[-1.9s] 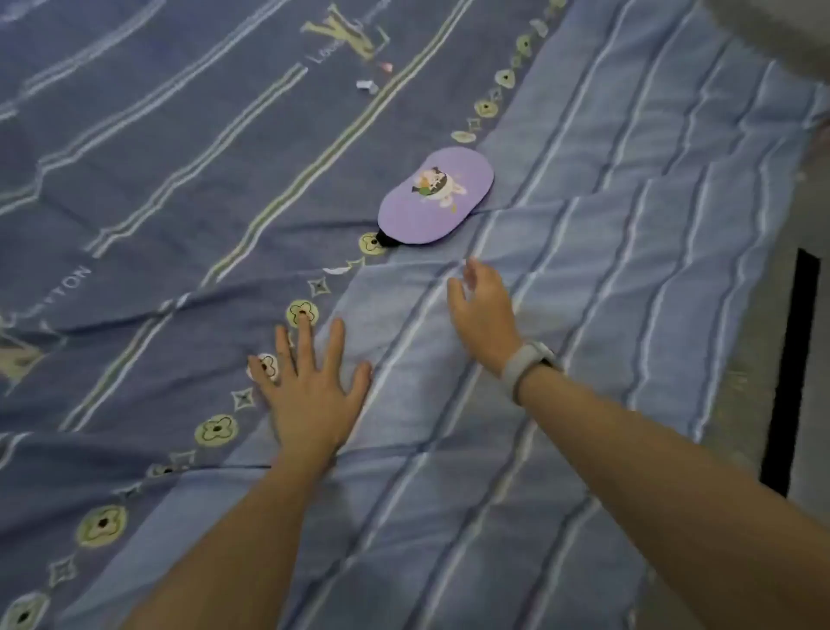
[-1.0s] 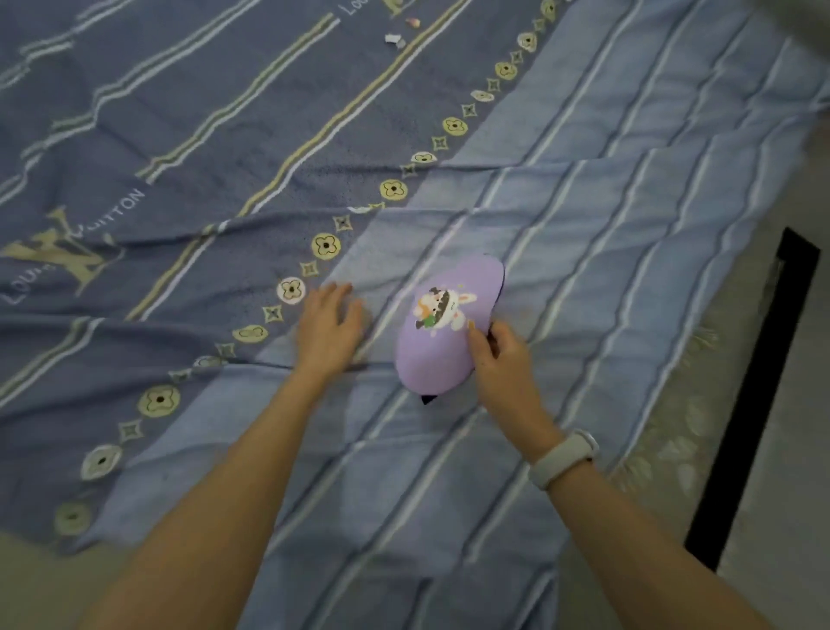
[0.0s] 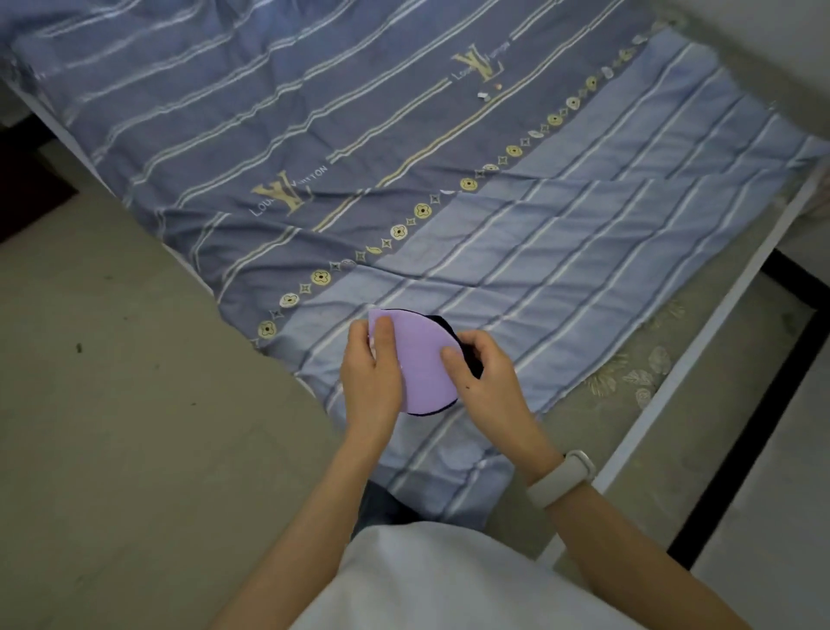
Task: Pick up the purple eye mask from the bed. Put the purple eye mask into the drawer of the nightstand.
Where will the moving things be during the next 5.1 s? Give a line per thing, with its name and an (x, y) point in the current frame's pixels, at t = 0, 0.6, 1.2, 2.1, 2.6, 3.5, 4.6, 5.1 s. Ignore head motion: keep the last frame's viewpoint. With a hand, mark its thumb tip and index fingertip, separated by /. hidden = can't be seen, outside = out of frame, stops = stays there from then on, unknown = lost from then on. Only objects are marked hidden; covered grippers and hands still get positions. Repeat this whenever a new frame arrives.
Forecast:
purple eye mask: (418, 362) (462, 360) (417, 358) (212, 407) outside outside outside outside
left hand: (383, 316)/(391, 343) (423, 306)/(434, 324) (376, 308)/(382, 324) (184, 404)/(193, 402) outside outside outside outside
right hand: (438, 345)/(439, 342) (477, 323)/(479, 327) (538, 328)/(534, 325) (243, 384)/(252, 399) outside outside outside outside

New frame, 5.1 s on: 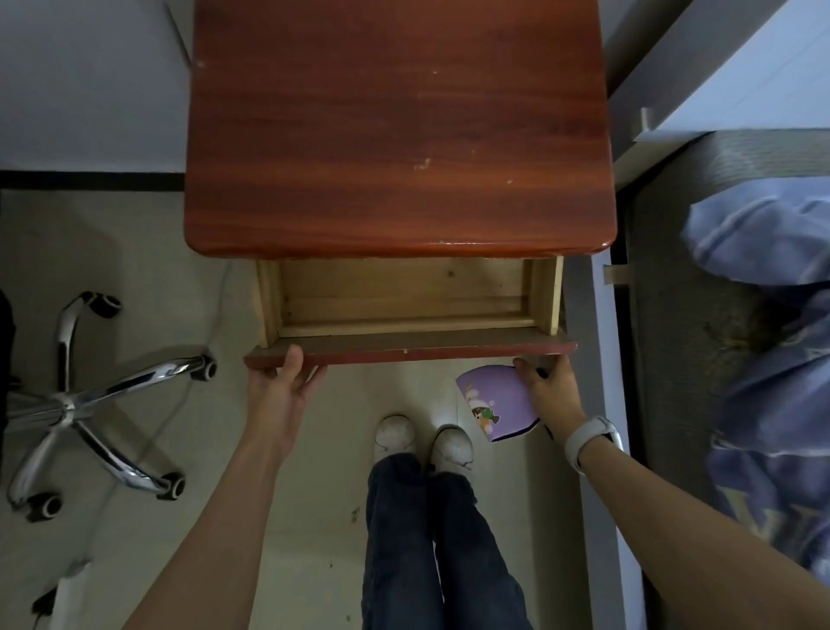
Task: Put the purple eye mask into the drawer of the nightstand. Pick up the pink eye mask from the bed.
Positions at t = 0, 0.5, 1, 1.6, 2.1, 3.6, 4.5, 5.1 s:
purple eye mask: (499, 401) (426, 438) (371, 352) (326, 374) (345, 292) (323, 288) stops
left hand: (301, 347)/(287, 333) (334, 397)/(331, 389) (309, 326)/(375, 334) (313, 340)/(302, 336) (316, 376)/(318, 349) (294, 377)/(288, 347) outside outside
right hand: (515, 357)/(542, 339) (448, 394)/(436, 395) (390, 373)/(401, 375) (338, 358)/(332, 352) (376, 290)/(368, 301) (370, 315)/(372, 301) outside outside

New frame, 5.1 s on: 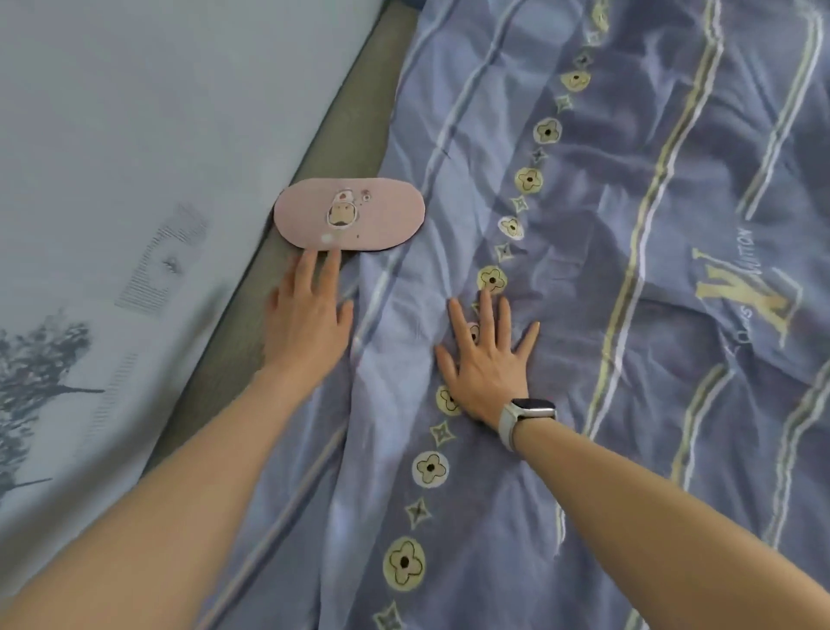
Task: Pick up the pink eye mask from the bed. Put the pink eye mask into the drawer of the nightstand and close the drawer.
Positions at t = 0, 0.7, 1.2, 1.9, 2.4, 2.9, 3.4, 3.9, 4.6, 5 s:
pink eye mask: (349, 214) (350, 267) (375, 553) outside outside outside outside hidden hidden hidden
left hand: (343, 302)/(329, 248) (304, 250)/(319, 250) (313, 474)/(347, 479) outside outside outside outside unknown
right hand: (438, 345)/(452, 298) (448, 333)/(454, 298) (410, 539)/(403, 530) outside outside outside outside unknown

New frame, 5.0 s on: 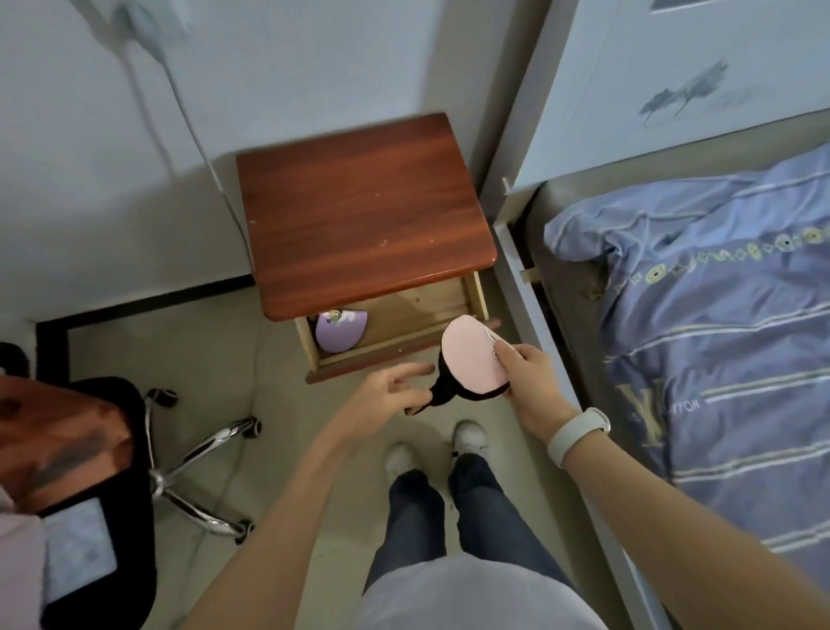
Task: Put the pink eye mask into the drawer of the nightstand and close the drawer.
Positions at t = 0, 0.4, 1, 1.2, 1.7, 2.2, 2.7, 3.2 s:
pink eye mask: (475, 357) (446, 385) (409, 350) (399, 329) (389, 315) (388, 313) (388, 313) hidden
left hand: (429, 393)/(438, 365) (415, 349)/(420, 332) (380, 340)/(371, 334) (373, 322)/(362, 320) (376, 355)/(372, 359) (388, 372)/(374, 359) (367, 354)/(359, 336) (351, 308)/(340, 262)
right hand: (496, 344)/(491, 353) (457, 362)/(455, 364) (413, 339)/(416, 339) (406, 318)/(412, 321) (406, 305)/(403, 305) (416, 319)/(421, 318) (441, 326)/(435, 311) (431, 284)/(417, 251)

